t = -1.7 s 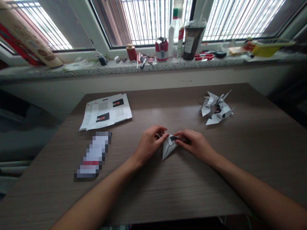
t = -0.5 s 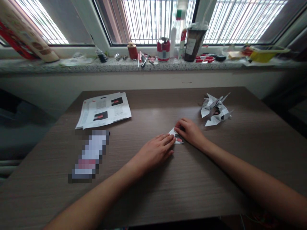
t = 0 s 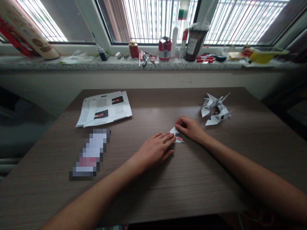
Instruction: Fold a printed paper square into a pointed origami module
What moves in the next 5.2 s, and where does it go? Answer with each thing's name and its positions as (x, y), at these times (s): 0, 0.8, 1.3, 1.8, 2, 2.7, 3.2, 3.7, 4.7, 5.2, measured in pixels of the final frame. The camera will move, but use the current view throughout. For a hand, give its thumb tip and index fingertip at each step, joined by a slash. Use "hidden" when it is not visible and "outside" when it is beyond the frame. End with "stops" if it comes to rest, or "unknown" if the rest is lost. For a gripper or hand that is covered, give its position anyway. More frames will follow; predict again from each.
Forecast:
left hand: (174, 152)/(177, 139) (174, 152)/(177, 139) (174, 152)/(177, 139) (174, 152)/(178, 139) (174, 154)/(177, 139) (175, 158)/(176, 137) (167, 161)/(170, 141) (161, 162)/(166, 143) (167, 154)/(168, 142) (175, 149)/(178, 138)
right hand: (176, 126)/(178, 127) (184, 142)/(184, 140) (183, 143)/(174, 133) (179, 138)/(173, 129) (179, 138)/(173, 128) (180, 148)/(173, 132) (179, 150)/(173, 133) (179, 150)/(173, 132) (187, 143)/(179, 130) (187, 142)/(180, 134)

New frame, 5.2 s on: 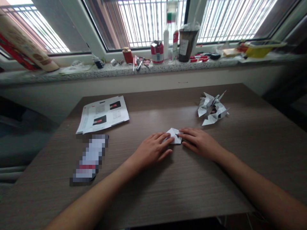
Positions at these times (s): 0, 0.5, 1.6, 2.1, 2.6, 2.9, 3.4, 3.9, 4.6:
folded printed paper square: (174, 137) (173, 138) (170, 139) (171, 139) (171, 141) stops
left hand: (172, 151)/(175, 140) (167, 146)/(170, 133) (164, 148)/(169, 137) (166, 149)/(168, 137) (167, 151)/(168, 140) (166, 152)/(170, 139) (167, 153)/(172, 140) (167, 152)/(172, 141) (163, 144)/(168, 140)
right hand: (184, 143)/(177, 136) (183, 145)/(176, 137) (183, 140)/(176, 137) (181, 142)/(181, 143) (180, 145)/(178, 145) (181, 148)/(175, 146) (180, 151)/(175, 147) (179, 150)/(175, 148) (177, 148)/(172, 139)

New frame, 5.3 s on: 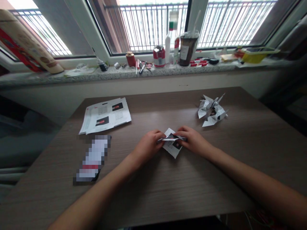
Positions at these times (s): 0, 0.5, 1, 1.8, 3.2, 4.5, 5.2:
folded printed paper square: (172, 142) (172, 138) (171, 134) (169, 133) (168, 140) (167, 141) (167, 141)
left hand: (165, 141)/(168, 141) (164, 136)/(164, 139) (164, 134)/(166, 132) (165, 136)/(159, 122) (163, 138)/(160, 135) (160, 141)/(163, 139) (158, 140)/(162, 137)
right hand: (177, 141)/(173, 138) (174, 136)/(174, 136) (172, 133)/(172, 130) (172, 135)/(171, 129) (174, 136)/(171, 132) (173, 138)/(172, 136) (173, 138)/(172, 136)

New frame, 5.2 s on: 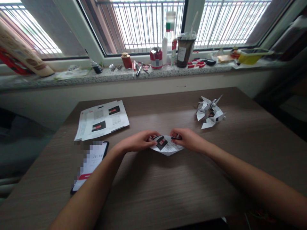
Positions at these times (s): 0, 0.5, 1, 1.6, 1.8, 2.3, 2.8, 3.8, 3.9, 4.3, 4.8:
folded printed paper square: (166, 145) (168, 147) (168, 150) (168, 148) (168, 149) (168, 148) (169, 147) (169, 154) (170, 153) (172, 147) (172, 151)
left hand: (158, 144)/(162, 141) (156, 146)/(164, 139) (162, 146)/(162, 143) (158, 146)/(160, 144) (158, 145)/(158, 144) (157, 147)/(158, 143) (160, 144)/(162, 141) (169, 141)/(167, 143) (169, 140)/(166, 142) (165, 137)/(164, 138) (170, 138)/(169, 140)
right hand: (173, 141)/(171, 139) (173, 142)/(171, 139) (172, 144)/(172, 142) (177, 143)/(173, 142) (177, 143)/(174, 142) (176, 142)/(173, 142) (176, 142)/(172, 141) (174, 144)/(173, 140) (175, 143)/(174, 137) (179, 133)/(179, 133) (179, 133)/(177, 135)

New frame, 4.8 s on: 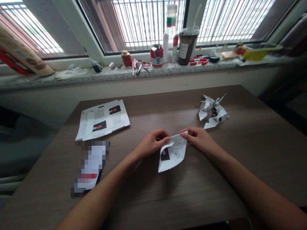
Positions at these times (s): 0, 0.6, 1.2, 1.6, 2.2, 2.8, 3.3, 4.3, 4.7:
folded printed paper square: (173, 151) (172, 156) (172, 159) (169, 159) (172, 143) (174, 142) (175, 149) stops
left hand: (171, 139)/(170, 141) (172, 140)/(172, 142) (173, 141)/(172, 144) (172, 141)/(171, 143) (166, 129)/(168, 130) (163, 132)/(169, 131) (166, 133)/(170, 131) (164, 130)/(165, 130) (161, 129)/(163, 128)
right hand: (180, 134)/(179, 135) (180, 135)/(178, 140) (178, 138)/(178, 143) (179, 137)/(179, 145) (182, 133)/(182, 136) (181, 138)/(179, 136) (178, 144)/(179, 148) (178, 144)/(177, 146) (178, 143)/(176, 145)

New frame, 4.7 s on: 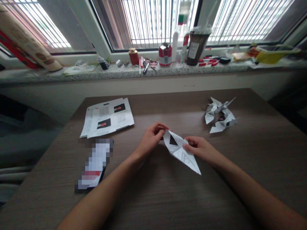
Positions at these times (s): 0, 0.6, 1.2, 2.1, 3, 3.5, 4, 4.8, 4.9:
folded printed paper square: (180, 150) (180, 152) (180, 154) (182, 157) (186, 161) (186, 162) stops
left hand: (166, 130)/(168, 130) (171, 131)/(169, 130) (172, 132)/(170, 131) (176, 138)/(176, 139) (175, 133)/(176, 136) (175, 133)/(177, 135) (177, 136)/(174, 142) (177, 136)/(177, 141) (177, 135)/(177, 140)

